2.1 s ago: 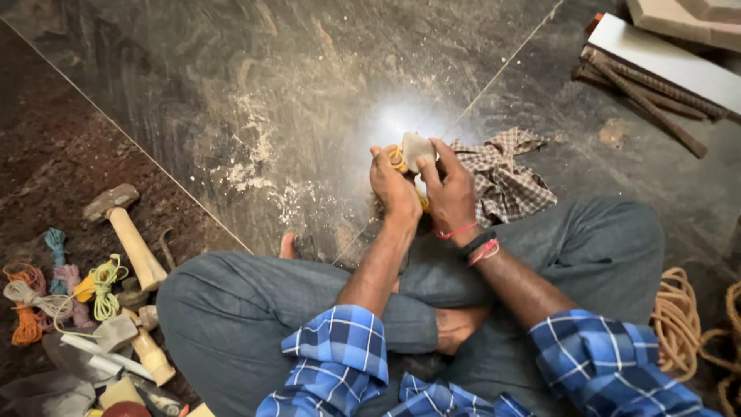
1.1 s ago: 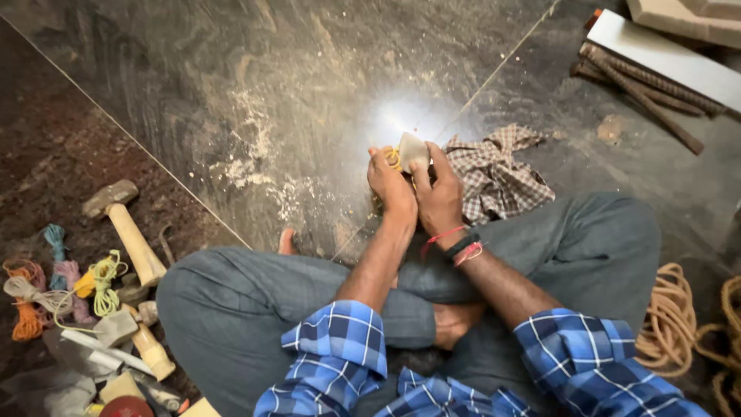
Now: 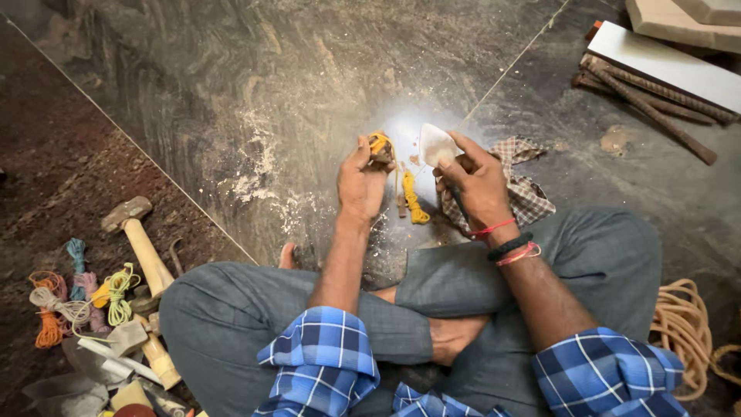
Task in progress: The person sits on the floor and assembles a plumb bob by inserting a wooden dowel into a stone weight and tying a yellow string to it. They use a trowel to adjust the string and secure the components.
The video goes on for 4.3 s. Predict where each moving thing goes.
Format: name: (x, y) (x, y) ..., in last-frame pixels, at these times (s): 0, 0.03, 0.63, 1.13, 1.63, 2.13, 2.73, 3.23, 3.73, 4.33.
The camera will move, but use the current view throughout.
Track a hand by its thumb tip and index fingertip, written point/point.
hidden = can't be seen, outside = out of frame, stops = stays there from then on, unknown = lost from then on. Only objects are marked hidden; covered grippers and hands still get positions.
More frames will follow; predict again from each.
small metal trowel: (440, 153) (440, 154) (433, 161) (435, 168) (453, 148) (441, 154) (439, 155) (424, 169) (397, 185) (382, 189)
plumb bob with yellow string: (380, 149) (381, 150) (385, 155) (382, 151) (421, 154) (412, 163) (400, 173) (382, 166) (372, 166) (366, 161)
left hand: (359, 137)/(380, 134) (359, 137)/(381, 134) (366, 137)/(386, 136) (367, 138)/(380, 132) (412, 156)/(414, 147) (378, 144)/(376, 151) (381, 156)/(409, 156) (368, 149)/(381, 147) (359, 147)/(372, 148) (347, 146)/(360, 152)
right hand: (443, 161)/(444, 136) (443, 161)/(443, 137) (406, 176)/(405, 167) (407, 176)/(410, 158) (421, 163)/(430, 145) (423, 155)/(416, 162) (418, 173)/(441, 141) (427, 200)/(424, 159) (410, 205)/(401, 180) (399, 207)/(384, 183)

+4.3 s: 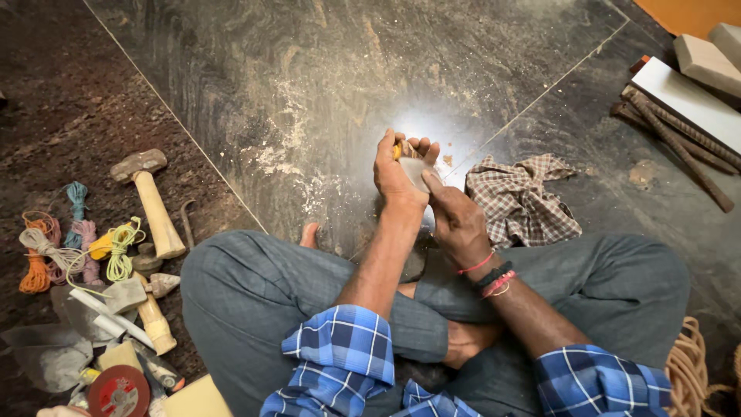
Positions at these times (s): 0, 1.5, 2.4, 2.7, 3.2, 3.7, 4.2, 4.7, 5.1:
small metal trowel: (421, 178) (417, 175) (419, 164) (415, 174) (422, 184) (464, 150) (427, 161) (415, 165) (432, 178)
left hand: (388, 133)/(399, 140) (382, 126)/(397, 138) (387, 132)/(407, 139) (378, 136)/(398, 147) (383, 130)/(403, 147) (397, 135)/(413, 146) (387, 136)/(415, 141) (378, 133)/(396, 138) (378, 131)/(396, 140)
right hand: (433, 200)/(426, 173) (432, 196)/(423, 168) (429, 188)/(424, 160) (434, 198)/(425, 168) (437, 204)/(429, 170) (466, 186)/(472, 152) (436, 203)/(438, 170) (430, 203)/(431, 168) (428, 197)/(439, 158)

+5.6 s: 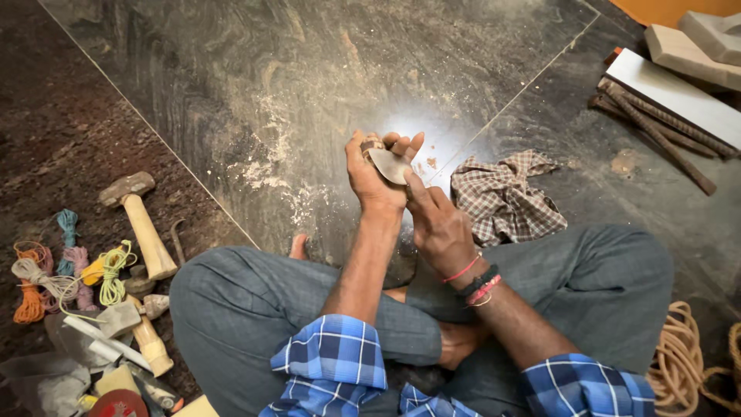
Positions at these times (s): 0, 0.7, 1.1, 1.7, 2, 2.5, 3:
small metal trowel: (394, 169) (412, 144) (417, 153) (417, 157) (411, 150) (442, 148) (425, 164)
plumb bob with yellow string: (372, 148) (389, 150) (392, 160) (390, 162) (393, 154) (394, 167) (395, 156)
left hand: (356, 133)/(376, 141) (373, 136)/(393, 147) (376, 136)/(403, 135) (373, 133)/(402, 139) (375, 136)/(411, 137) (376, 137)/(398, 150) (373, 136)/(400, 143)
right hand: (414, 208)/(409, 173) (423, 195)/(424, 178) (418, 191)/(418, 174) (423, 195)/(422, 176) (425, 195)/(425, 178) (443, 187)/(435, 185) (452, 197)/(440, 204)

